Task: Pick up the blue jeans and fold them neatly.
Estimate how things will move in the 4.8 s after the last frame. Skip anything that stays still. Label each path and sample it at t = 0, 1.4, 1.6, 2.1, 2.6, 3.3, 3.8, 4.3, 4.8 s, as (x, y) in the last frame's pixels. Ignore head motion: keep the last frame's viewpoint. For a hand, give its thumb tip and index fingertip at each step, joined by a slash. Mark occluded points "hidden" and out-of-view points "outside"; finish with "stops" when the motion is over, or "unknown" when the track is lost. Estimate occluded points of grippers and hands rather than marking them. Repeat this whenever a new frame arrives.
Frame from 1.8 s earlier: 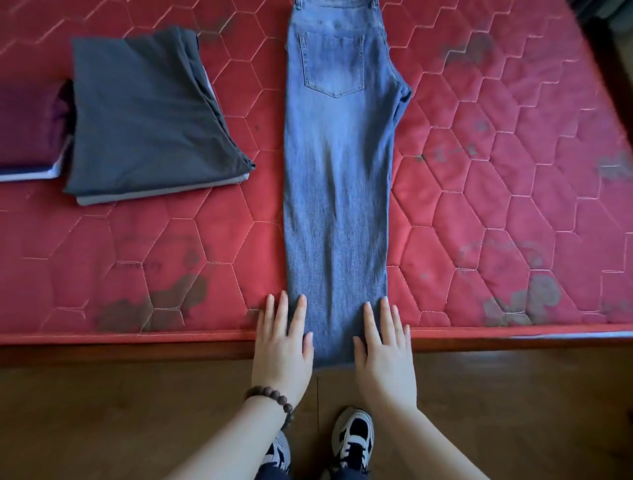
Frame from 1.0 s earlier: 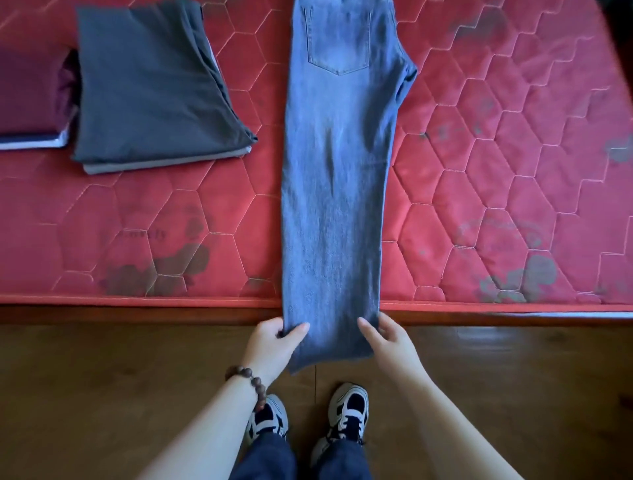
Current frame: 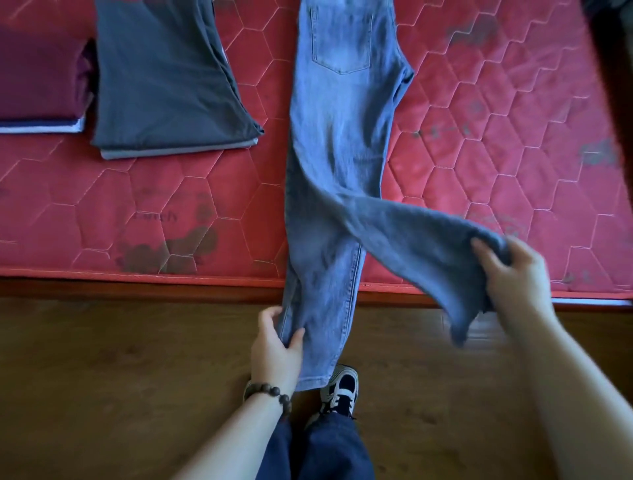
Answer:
left hand: (301, 327)/(287, 312) (283, 303)/(283, 306) (291, 283)/(288, 292) (311, 242)/(300, 239) (294, 213)/(291, 227) (304, 274)/(300, 278) (297, 338)/(278, 345) (292, 328)/(283, 330) (418, 222)/(401, 213)
right hand: (473, 244)/(472, 252) (363, 287)/(359, 299) (348, 288)/(345, 298) (354, 241)/(363, 242) (359, 227)/(362, 237) (341, 291)/(346, 295) (334, 349)/(338, 346) (357, 332)/(365, 334) (431, 222)/(456, 184)

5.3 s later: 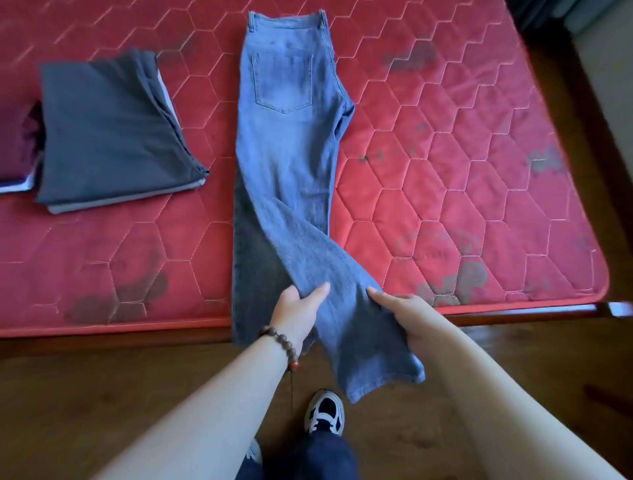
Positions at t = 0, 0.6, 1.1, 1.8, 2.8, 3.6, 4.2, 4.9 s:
blue jeans: (287, 198) (272, 223) (279, 213) (278, 221) (280, 137) (290, 158) stops
left hand: (327, 285)/(329, 286) (250, 369)/(254, 367) (253, 347)/(253, 348) (248, 370)/(242, 374) (233, 160)/(236, 174) (257, 209)/(256, 210) (252, 136)/(252, 145) (306, 137)/(298, 115)
right hand: (362, 289)/(363, 310) (311, 365)/(309, 370) (301, 353)/(303, 356) (298, 375)/(294, 376) (311, 159)/(304, 160) (301, 203)/(308, 208) (297, 142)/(306, 148) (355, 128)/(356, 117)

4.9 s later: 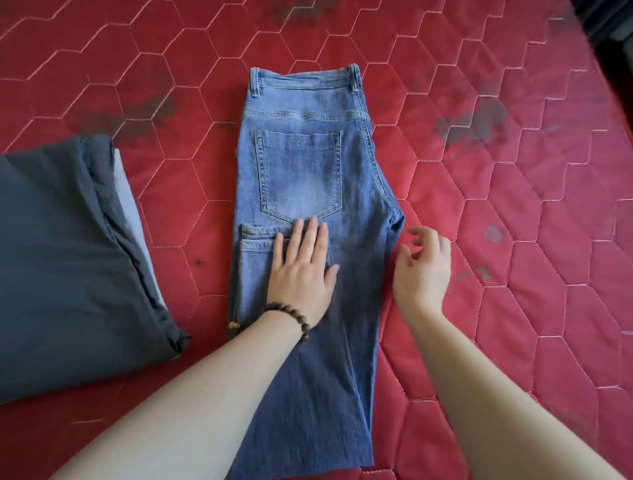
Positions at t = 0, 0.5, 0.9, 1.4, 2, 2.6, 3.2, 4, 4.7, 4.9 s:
blue jeans: (312, 262) (304, 258) (303, 254) (310, 247) (310, 247) (310, 247) (310, 247) (310, 247) (310, 266) (313, 276)
left hand: (333, 261)/(320, 224) (328, 268)/(318, 228) (326, 268)/(316, 227) (326, 270)/(315, 230) (329, 271)/(317, 231) (332, 269)/(318, 229) (277, 324)/(266, 284) (259, 419)/(253, 369) (217, 359)/(274, 320) (227, 376)/(275, 334)
right hand: (406, 251)/(407, 231) (374, 233)/(383, 217) (421, 215)/(412, 202) (356, 239)/(362, 207) (342, 162)/(347, 135) (333, 177)/(340, 147) (319, 327)/(326, 289) (339, 411)/(359, 374) (375, 346)/(312, 329) (382, 367)/(314, 338)

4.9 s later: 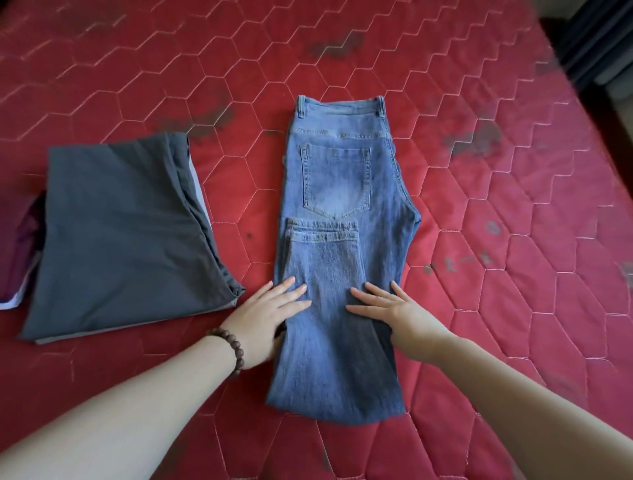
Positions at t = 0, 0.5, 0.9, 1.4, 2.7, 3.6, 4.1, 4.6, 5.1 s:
blue jeans: (338, 259) (340, 200) (339, 216) (342, 205) (345, 194) stops
left hand: (272, 326)/(313, 293) (301, 183)/(299, 209) (304, 212)/(308, 201) (304, 191)/(300, 196) (329, 211)/(319, 187) (351, 221)/(326, 192) (349, 222)/(328, 188) (347, 219)/(330, 184) (325, 218)/(308, 191)
right hand: (401, 324)/(344, 299) (378, 200)/(382, 211) (358, 215)/(360, 205) (376, 190)/(373, 193) (351, 168)/(356, 149) (311, 162)/(301, 144) (347, 166)/(346, 145) (378, 214)/(380, 190) (371, 221)/(377, 201)

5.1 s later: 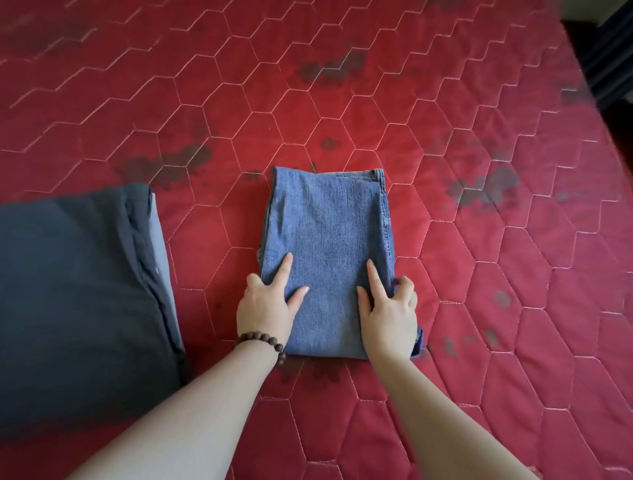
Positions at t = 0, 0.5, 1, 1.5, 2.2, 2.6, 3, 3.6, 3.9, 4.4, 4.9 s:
blue jeans: (329, 262) (326, 359) (51, 326) (68, 310) (44, 309) stops
left hand: (306, 286)/(289, 252) (293, 388)/(275, 329) (7, 382)/outside (20, 371)/outside (42, 353)/(28, 296) (45, 258)/(22, 212) (56, 264)/(43, 222) (14, 312)/(17, 272) (46, 388)/(52, 342) (52, 388)/(47, 339) outside
right hand: (360, 290)/(369, 264) (373, 370)/(372, 324) (139, 326)/(128, 268) (135, 336)/(137, 290) (73, 315)/(89, 275) (70, 243)/(77, 208) (84, 246)/(84, 209) (57, 282)/(67, 244) (65, 386)/(84, 341) (78, 376)/(113, 321) (47, 384)/(56, 347)

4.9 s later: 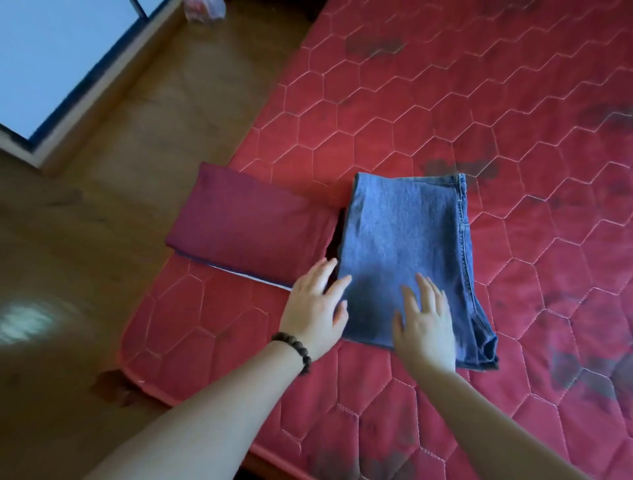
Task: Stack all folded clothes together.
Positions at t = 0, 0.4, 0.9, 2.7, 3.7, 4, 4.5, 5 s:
folded maroon clothes pile: (255, 226) (255, 226) (262, 238) (415, 263) (404, 271) stops
left hand: (340, 303)/(346, 278) (213, 217)/(181, 179) (224, 240)/(205, 202) (414, 221)/(411, 187) (350, 244)/(328, 265) (367, 257)/(355, 235) (389, 227)/(396, 206) (386, 259)/(400, 219)
right hand: (399, 317)/(407, 292) (290, 242)/(324, 221) (284, 252)/(321, 226) (411, 308)/(459, 339) (450, 309)/(488, 286) (452, 310)/(489, 287) (449, 290)/(471, 273) (414, 287)/(446, 269)

